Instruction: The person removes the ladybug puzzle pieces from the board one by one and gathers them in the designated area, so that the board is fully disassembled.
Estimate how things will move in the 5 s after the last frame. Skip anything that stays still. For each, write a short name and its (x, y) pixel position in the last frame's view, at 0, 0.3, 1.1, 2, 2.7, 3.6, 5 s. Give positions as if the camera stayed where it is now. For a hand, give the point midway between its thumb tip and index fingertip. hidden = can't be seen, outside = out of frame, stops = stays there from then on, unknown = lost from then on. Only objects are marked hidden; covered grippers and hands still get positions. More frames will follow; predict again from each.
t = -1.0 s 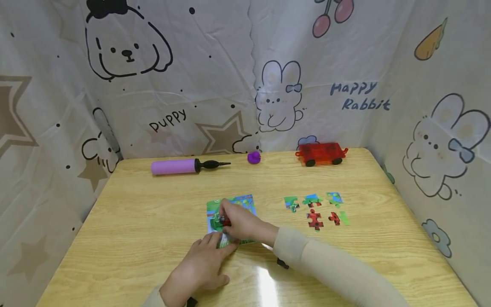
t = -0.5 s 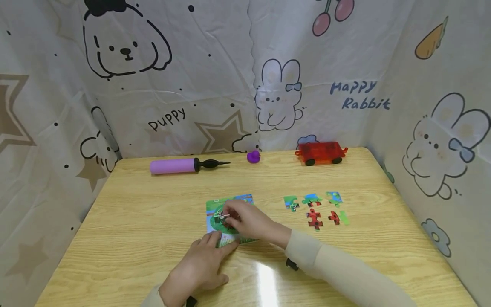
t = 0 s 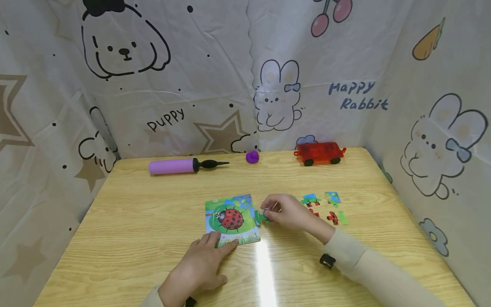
green puzzle piece with ladybug head: (262, 217) (279, 217) (288, 220) hidden hidden (291, 218) (291, 218)
light green corner puzzle piece with grass: (248, 233) (248, 233) (248, 233) hidden hidden hidden (343, 247)
right hand: (262, 212) (280, 213) (287, 218) (242, 227) (241, 228) (242, 225) (337, 242)

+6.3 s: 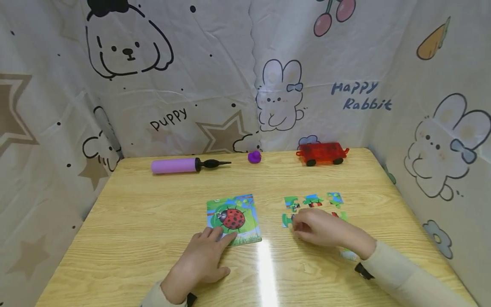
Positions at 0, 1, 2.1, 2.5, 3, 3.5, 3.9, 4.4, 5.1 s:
grassy edge puzzle piece with ladybug legs: (236, 234) (233, 235) (235, 233) (245, 229) (289, 236) (314, 248) (313, 242) (312, 247) (310, 249)
right hand: (294, 231) (233, 230) (234, 231) (246, 228) (290, 233) (314, 244) (309, 239) (307, 240) (297, 235)

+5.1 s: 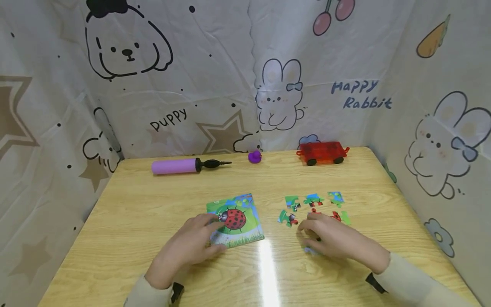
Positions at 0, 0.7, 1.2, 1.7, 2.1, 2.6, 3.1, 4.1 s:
green and pale blue corner puzzle piece: (220, 238) (220, 238) (217, 238) (217, 236) (227, 230) (264, 227) (291, 242) (290, 243)
right hand: (298, 235) (246, 229) (221, 235) (220, 233) (225, 227) (260, 222) (286, 235) (284, 232)

